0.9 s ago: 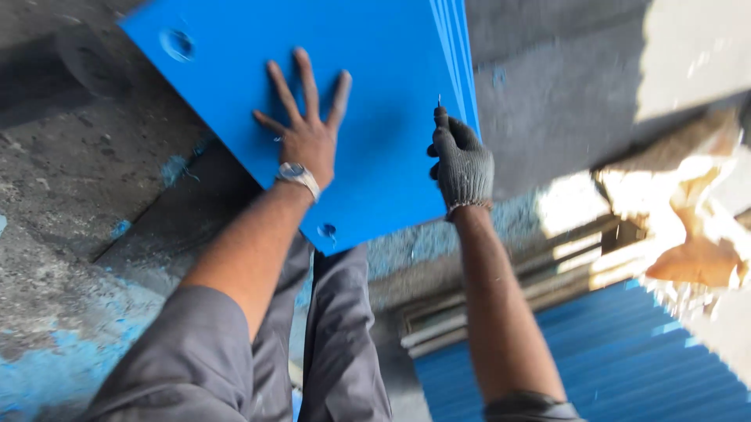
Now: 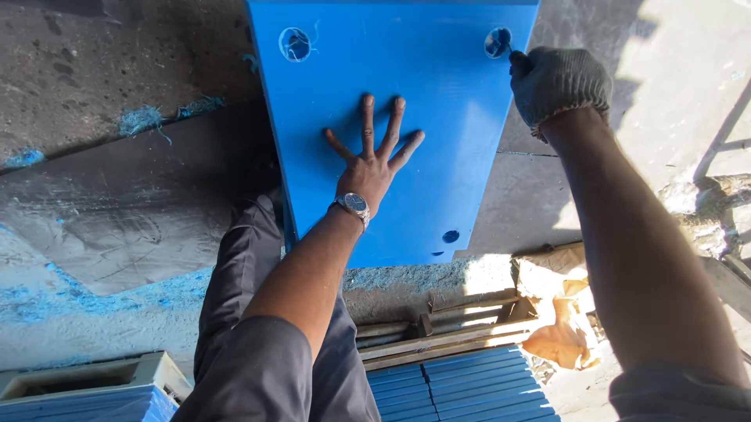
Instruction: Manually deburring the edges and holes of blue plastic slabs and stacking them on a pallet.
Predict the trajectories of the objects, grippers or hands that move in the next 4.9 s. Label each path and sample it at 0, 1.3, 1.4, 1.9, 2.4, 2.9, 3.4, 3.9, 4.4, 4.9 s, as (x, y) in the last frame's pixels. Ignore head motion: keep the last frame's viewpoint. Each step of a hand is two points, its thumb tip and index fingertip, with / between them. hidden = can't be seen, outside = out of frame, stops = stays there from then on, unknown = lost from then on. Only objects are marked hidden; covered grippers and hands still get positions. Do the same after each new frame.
blue plastic slab with four holes: (390, 129) (389, 142) (389, 148) (384, 171) (392, 207) (387, 202) (390, 205) (387, 199) (369, 199) (361, 192)
small hand deburring tool: (515, 56) (471, 244) (477, 248) (456, 265) (488, 188) (498, 140) (496, 163) (391, 173) (316, 124) (306, 149)
left hand: (355, 151)/(422, 129) (376, 170)/(394, 115) (350, 131)/(339, 79) (345, 147)/(322, 93) (354, 220)/(376, 157) (339, 187)/(376, 151) (336, 187)/(378, 152) (328, 198)/(360, 156) (282, 223)/(304, 189) (275, 215)/(302, 185)
right hand: (514, 60)/(533, 74) (453, 239)/(472, 247) (460, 239)/(479, 243) (450, 266)/(450, 272) (485, 198)/(488, 188) (505, 147)/(517, 137) (493, 162)/(502, 173) (400, 178)/(383, 178) (316, 134)/(333, 127) (303, 147)/(318, 169)

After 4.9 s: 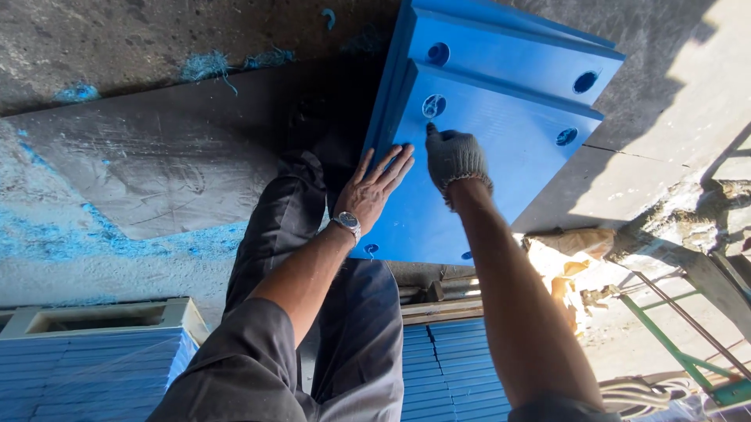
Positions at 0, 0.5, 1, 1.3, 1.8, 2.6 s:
blue plastic slab with four holes: (467, 173) (476, 175) (477, 184) (463, 213) (447, 229) (451, 236)
small hand deburring tool: (431, 128) (449, 120) (395, 259) (387, 259) (382, 268) (373, 296)
left hand: (375, 185)/(413, 160) (370, 186)/(416, 160) (376, 190)/(430, 161) (379, 190)/(436, 191) (371, 207)/(433, 204) (384, 238)/(439, 213)
right hand: (432, 126)/(435, 147) (469, 127)/(456, 113) (396, 266)/(395, 261) (388, 269)/(391, 270) (383, 274)/(381, 275) (380, 292)/(378, 288)

